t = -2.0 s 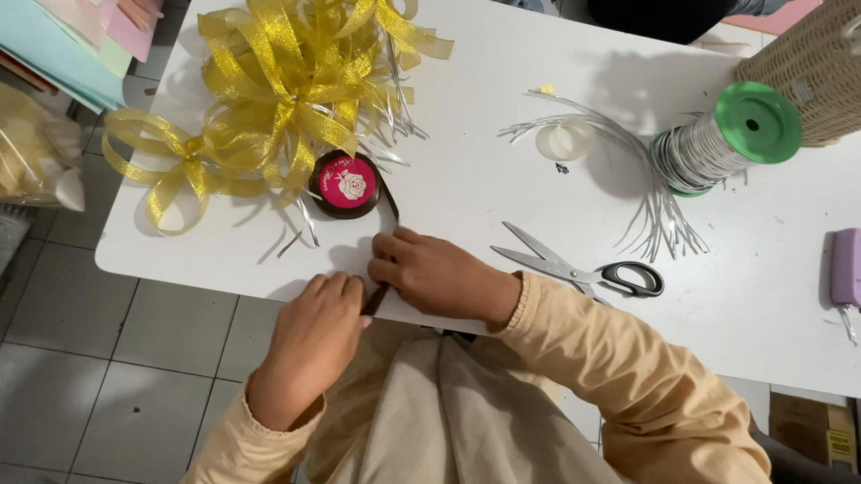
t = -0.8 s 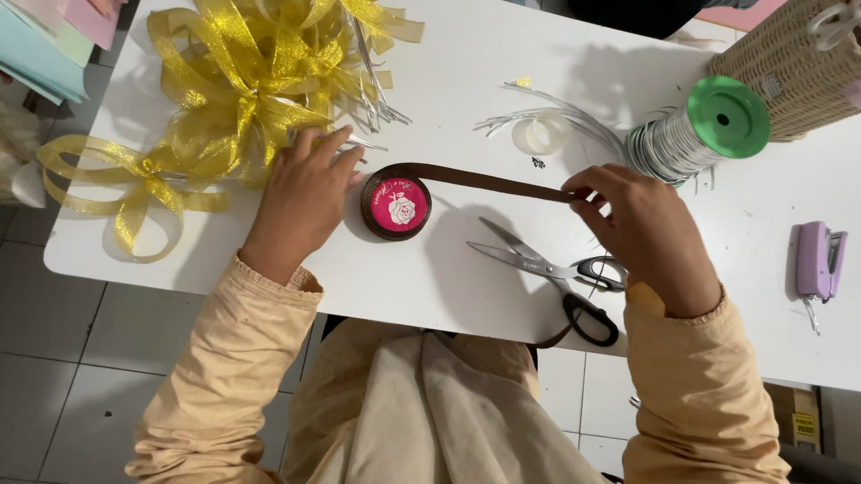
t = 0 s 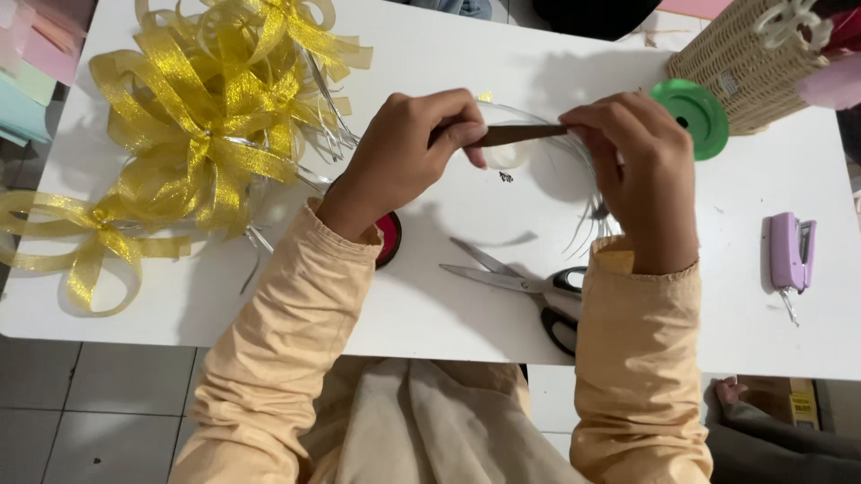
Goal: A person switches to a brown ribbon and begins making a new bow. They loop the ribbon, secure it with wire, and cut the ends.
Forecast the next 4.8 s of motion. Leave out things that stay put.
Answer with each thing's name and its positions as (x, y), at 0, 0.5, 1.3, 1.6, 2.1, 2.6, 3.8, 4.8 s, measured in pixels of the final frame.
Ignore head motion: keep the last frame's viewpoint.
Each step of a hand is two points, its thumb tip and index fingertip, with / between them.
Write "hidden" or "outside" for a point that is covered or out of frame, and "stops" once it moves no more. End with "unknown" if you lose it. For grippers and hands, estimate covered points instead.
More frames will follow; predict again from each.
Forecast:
brown satin ribbon: (518, 133) (552, 111) (507, 150) (504, 149) (491, 147) (577, 158) (505, 153) (515, 160)
left hand: (482, 125)/(469, 144) (435, 142)/(459, 133) (515, 187)/(501, 119) (501, 172)/(493, 110) (475, 162)/(491, 99) (494, 208)/(486, 150) (485, 155)/(487, 145) (499, 175)/(504, 177)
right hand: (575, 116)/(567, 120) (642, 95)/(635, 95) (503, 154)/(515, 169) (503, 155)/(524, 156) (492, 171)/(492, 168) (775, 131)/(777, 107) (492, 167)/(529, 134) (595, 119)/(573, 117)

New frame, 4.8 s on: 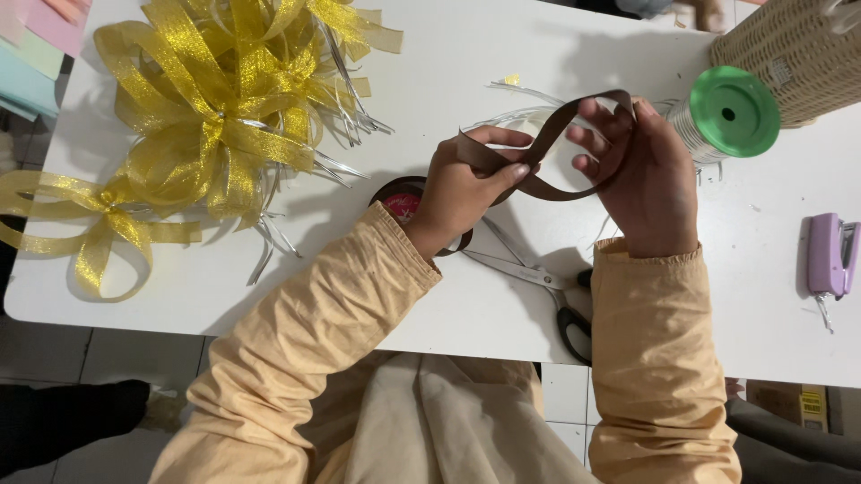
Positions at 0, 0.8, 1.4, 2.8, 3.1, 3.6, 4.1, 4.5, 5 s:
brown satin ribbon: (545, 151) (544, 146) (515, 133) (550, 140) (519, 121) (512, 136) (515, 135) (505, 131) (522, 144)
left hand: (526, 166)/(531, 168) (524, 162)/(521, 140) (514, 142)/(506, 122) (520, 148)/(514, 145) (511, 137)/(504, 133) (516, 148)/(511, 139) (519, 146)/(510, 138) (512, 134)/(495, 122) (523, 150)/(509, 135)
right hand: (638, 108)/(613, 106) (687, 127)/(682, 150) (536, 142)/(535, 150) (725, 123)/(682, 181) (543, 140)/(542, 147) (528, 142)/(541, 158) (527, 142)/(543, 163) (574, 126)/(568, 142) (534, 152)/(546, 148)

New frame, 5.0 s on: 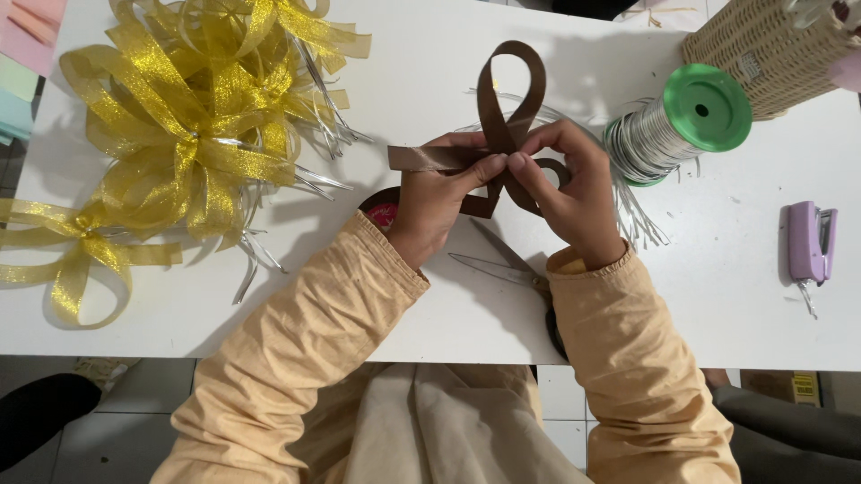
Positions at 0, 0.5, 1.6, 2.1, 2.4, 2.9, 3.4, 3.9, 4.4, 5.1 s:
brown satin ribbon: (503, 148) (453, 110) (355, 57) (455, 110) (490, 134) (497, 141) (499, 146) (490, 140) (385, 75) (320, 49)
left hand: (504, 154)/(490, 140) (450, 106)/(433, 98) (342, 48)/(324, 48) (448, 102)/(431, 87) (496, 137)/(481, 119) (504, 150)/(489, 123) (506, 159)/(485, 121) (497, 144)/(490, 144) (382, 72)/(385, 77) (308, 46)/(301, 36)
right hand: (514, 155)/(527, 151) (508, 179)/(492, 122) (714, 431)/(645, 339) (498, 128)/(523, 105) (505, 139)/(516, 126) (499, 155)/(516, 142) (495, 163)/(515, 148) (495, 155)/(524, 122) (410, 251)/(437, 183) (489, 249)/(486, 174)

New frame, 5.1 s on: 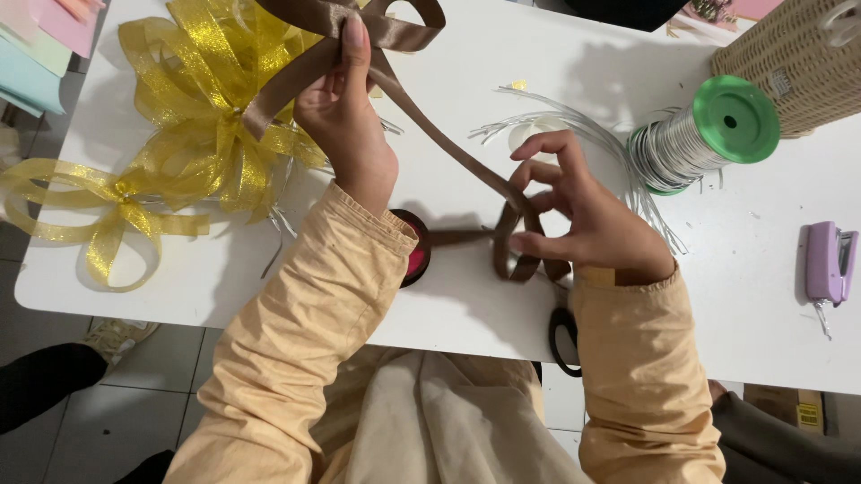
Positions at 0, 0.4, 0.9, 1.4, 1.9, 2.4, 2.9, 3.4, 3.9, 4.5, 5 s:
brown satin ribbon: (370, 34) (424, 53) (526, 151) (532, 147) (536, 152) (535, 158) (518, 133) (548, 150) (540, 141) (545, 137) (534, 134)
left hand: (358, 30)/(349, 21) (418, 52)/(413, 76) (541, 148)/(529, 153) (547, 156)/(538, 155) (547, 163)/(542, 158) (555, 163)/(542, 154) (519, 131)/(512, 126) (545, 165)/(530, 156) (536, 146)/(521, 142) (532, 141)/(517, 138) (524, 131)/(512, 131)
right hand: (514, 240)/(519, 166) (538, 186)/(524, 174) (540, 167)/(538, 158) (535, 157)/(553, 150) (547, 163)/(559, 160) (544, 167)/(554, 163) (601, 125)/(594, 110) (571, 124)/(576, 126) (601, 113)/(610, 115) (614, 112)/(605, 111) (561, 125)/(562, 126)

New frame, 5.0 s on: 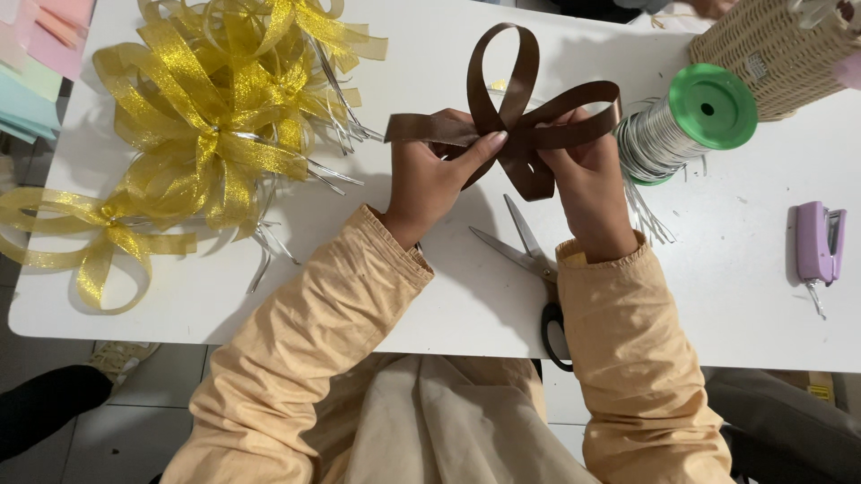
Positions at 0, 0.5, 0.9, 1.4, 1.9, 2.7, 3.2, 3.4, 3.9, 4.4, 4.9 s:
brown satin ribbon: (511, 134) (506, 132) (506, 132) (511, 132) (510, 131) (438, 80) (442, 83) (464, 103) (481, 122) (475, 124) (482, 127)
silver wire twist tie: hidden hidden hidden hidden hidden hidden (661, 76) (622, 81) (583, 132) (553, 171) (557, 164)
left hand: (500, 133)/(489, 133) (496, 128)/(485, 143) (493, 133)/(481, 145) (506, 136)/(495, 144) (506, 137)/(493, 145) (435, 87)/(435, 91) (443, 87)/(437, 94) (467, 105)/(460, 111) (482, 126)/(475, 133) (475, 128)/(472, 136) (484, 129)/(475, 135)
right hand: (538, 125)/(539, 126) (505, 149)/(524, 119) (496, 148)/(521, 134) (495, 147)/(518, 139) (502, 142)/(527, 136) (599, 126)/(590, 127) (668, 83)/(672, 95) (706, 91)/(685, 108) (613, 122)/(616, 140) (566, 175)/(576, 169) (589, 159)/(597, 163)

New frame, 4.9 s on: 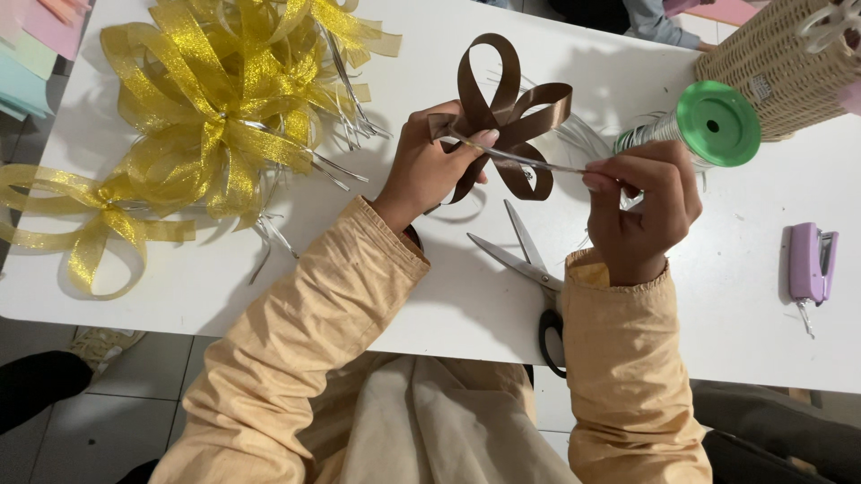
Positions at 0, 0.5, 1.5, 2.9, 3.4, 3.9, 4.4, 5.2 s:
brown satin ribbon: (492, 129) (484, 118) (486, 124) (505, 133) (464, 239) (473, 210) (490, 175) (475, 161)
silver wire twist tie: (568, 169) (585, 151) (513, 170) (524, 152) (511, 209) (550, 174) (553, 145) (541, 189)
left hand: (495, 131)/(485, 137) (488, 121)/(483, 120) (488, 124)/(473, 136) (499, 131)/(504, 133) (474, 221)/(466, 209) (487, 197)/(521, 187) (499, 171)/(496, 161) (491, 153)/(495, 169)
right hand: (601, 166)/(608, 170) (631, 140)/(632, 154) (526, 176)/(541, 182) (530, 149)/(537, 153) (513, 243)/(518, 241) (568, 199)/(554, 204) (591, 160)/(582, 166) (584, 133)/(572, 138)

